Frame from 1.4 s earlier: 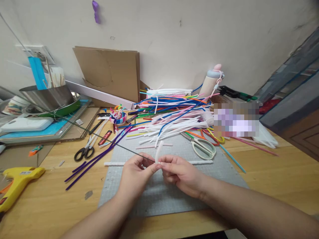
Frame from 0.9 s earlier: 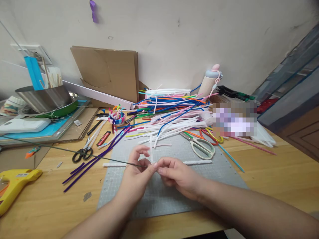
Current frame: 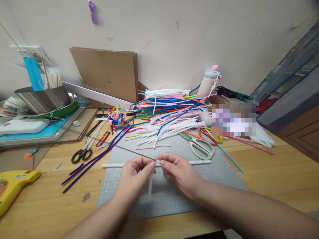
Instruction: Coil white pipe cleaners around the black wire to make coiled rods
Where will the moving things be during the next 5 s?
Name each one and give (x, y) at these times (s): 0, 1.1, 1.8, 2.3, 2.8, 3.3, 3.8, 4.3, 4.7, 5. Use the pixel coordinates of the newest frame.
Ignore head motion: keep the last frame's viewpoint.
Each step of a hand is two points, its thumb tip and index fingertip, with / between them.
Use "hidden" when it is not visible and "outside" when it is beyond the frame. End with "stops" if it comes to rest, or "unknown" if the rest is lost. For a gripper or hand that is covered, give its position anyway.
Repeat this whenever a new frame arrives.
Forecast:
thin black wire: (131, 151) (80, 170) (84, 144) (85, 147) (84, 145) (92, 140) (99, 153) (97, 155) (91, 144) (91, 143)
coiled white pipe cleaner: (152, 173) (153, 158) (157, 168) (161, 166) (162, 168) (157, 165) (154, 160) (157, 162) (158, 161) (154, 158)
left hand: (156, 162)/(155, 167) (157, 163)/(151, 155) (157, 166)/(158, 176) (155, 163)/(154, 175) (156, 165)/(156, 175) (156, 165)/(158, 174) (150, 158)/(147, 163) (156, 159)/(151, 166) (153, 155)/(147, 161) (151, 154)/(146, 159)
right hand: (160, 161)/(156, 161) (155, 174)/(153, 177) (158, 164)/(159, 167) unknown

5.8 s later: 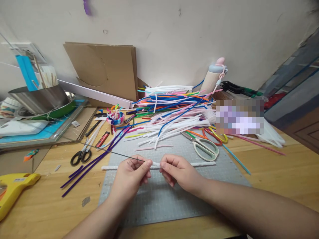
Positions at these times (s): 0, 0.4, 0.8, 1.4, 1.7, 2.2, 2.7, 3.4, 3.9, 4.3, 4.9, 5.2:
thin black wire: (112, 152) (142, 148) (143, 145) (115, 155) (115, 138) (95, 138) (95, 147) (120, 146) (104, 163) (106, 131) (86, 159) (99, 151)
coiled white pipe cleaner: (156, 165) (158, 161) (155, 165) (152, 165) (158, 167) (158, 169) (157, 169) (155, 177) (154, 167) (158, 169) stops
left hand: (155, 160)/(151, 167) (159, 165)/(155, 167) (154, 163)/(158, 163) (156, 166)/(148, 159) (156, 163)/(157, 162) (158, 168)/(155, 176) (158, 170)/(155, 176) (158, 171)/(157, 166) (161, 174)/(153, 170) (159, 169)/(161, 165) (159, 171)/(155, 175) (160, 171)/(156, 171)
right hand: (160, 162)/(162, 171) (159, 163)/(159, 171) (160, 162)/(157, 167) (157, 175)/(155, 181) (160, 170)/(159, 177) (159, 171)/(158, 179) (158, 168)/(160, 177) (160, 172)/(162, 181) (156, 178)/(159, 185) (161, 171)/(162, 179) (161, 177)/(158, 182) (158, 171)/(161, 178)

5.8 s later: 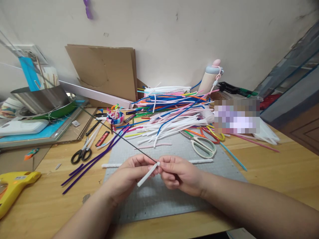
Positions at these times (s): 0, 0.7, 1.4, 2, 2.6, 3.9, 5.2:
thin black wire: (102, 124) (96, 122) (85, 158) (96, 133) (96, 132) (109, 138) (92, 154)
coiled white pipe cleaner: (153, 169) (153, 174) (157, 169) (156, 165) (154, 166) (155, 164) (154, 178)
left hand: (156, 167)/(157, 165) (158, 172)/(156, 169) (160, 176)/(149, 175) (160, 166)/(159, 160) (155, 163)/(157, 167) (158, 165)/(158, 162) (153, 177)/(158, 175)
right hand: (159, 165)/(161, 173) (161, 168)/(164, 175) (156, 174)/(159, 181) (159, 166)/(160, 171) (159, 162)/(160, 169) (159, 167)/(162, 169) (157, 173)/(161, 182)

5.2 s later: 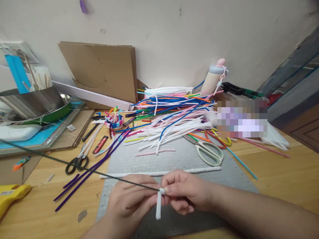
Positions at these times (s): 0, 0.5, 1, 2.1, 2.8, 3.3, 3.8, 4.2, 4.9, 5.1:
thin black wire: (87, 170) (79, 185) (78, 189) (94, 142) (124, 151) (113, 152) (93, 156) (86, 164) (88, 160) (85, 172)
coiled white pipe cleaner: (160, 196) (156, 182) (160, 190) (158, 175) (158, 182) (158, 178) (158, 176) (160, 183) (159, 179) (160, 180)
left hand: (159, 194)/(165, 193) (161, 185)/(151, 184) (160, 187)/(156, 195) (153, 173)/(150, 171) (159, 183)/(158, 176) (149, 170)/(148, 169) (154, 176)/(152, 173) (157, 183)/(155, 182) (158, 179)/(155, 179) (161, 182)/(158, 181)
right hand: (164, 191)/(168, 200) (160, 195)/(162, 201) (160, 194)/(163, 197) (162, 176)/(163, 184) (163, 182)/(165, 191) (162, 177)/(159, 191) (163, 176)/(165, 189) (163, 182)/(167, 193) (161, 182)/(160, 187) (166, 185)/(162, 192)

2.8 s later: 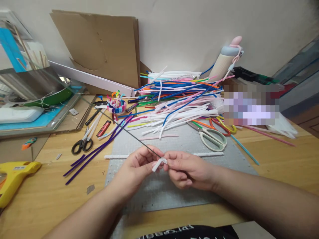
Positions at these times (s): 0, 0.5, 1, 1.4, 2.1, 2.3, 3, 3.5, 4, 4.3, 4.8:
thin black wire: (127, 131) (116, 132) (96, 134) (89, 142) (91, 139) (89, 149) (112, 143) (104, 149) (118, 133) (125, 121) (120, 128)
coiled white pipe cleaner: (161, 161) (161, 158) (161, 157) (163, 163) (162, 159) (163, 160) (170, 167) (163, 156) (163, 158) (162, 155) (162, 158)
left hand: (162, 162)/(161, 156) (152, 151)/(151, 150) (158, 156)/(155, 154) (160, 163)/(158, 161) (161, 159)/(158, 159) (164, 162)/(161, 161) (162, 163)/(160, 164) (156, 157)/(154, 157) (161, 160)/(158, 166) (162, 161)/(161, 159) (153, 158)/(157, 154)
right hand: (166, 162)/(168, 169) (165, 158)/(162, 170) (166, 157)/(168, 169) (166, 162)/(170, 172) (164, 162)/(163, 167) (169, 165)/(165, 171) (167, 151)/(165, 174) (167, 154)/(171, 167) (165, 159)/(165, 168) (165, 156)/(165, 164) (164, 161)/(166, 169)

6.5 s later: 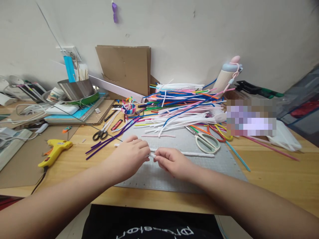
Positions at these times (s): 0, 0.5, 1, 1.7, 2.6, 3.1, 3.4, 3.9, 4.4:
thin black wire: (102, 131) (89, 159) (131, 175) (140, 163) (134, 161) (144, 153) stops
coiled white pipe cleaner: (153, 155) (152, 153) (156, 146) (163, 139) (153, 130) (154, 140) stops
left hand: (149, 157)/(146, 159) (149, 155)/(146, 164) (154, 156)/(151, 161) (157, 148)/(157, 153) (150, 139)/(151, 143) (155, 144)/(152, 150) stops
right hand: (155, 158)/(157, 164) (158, 156)/(155, 159) (166, 135)/(167, 134) (155, 144)/(157, 147) (161, 128)/(159, 129) (158, 130)/(153, 136) (160, 138)/(155, 143) (158, 140)/(156, 145) (159, 140)/(155, 142)

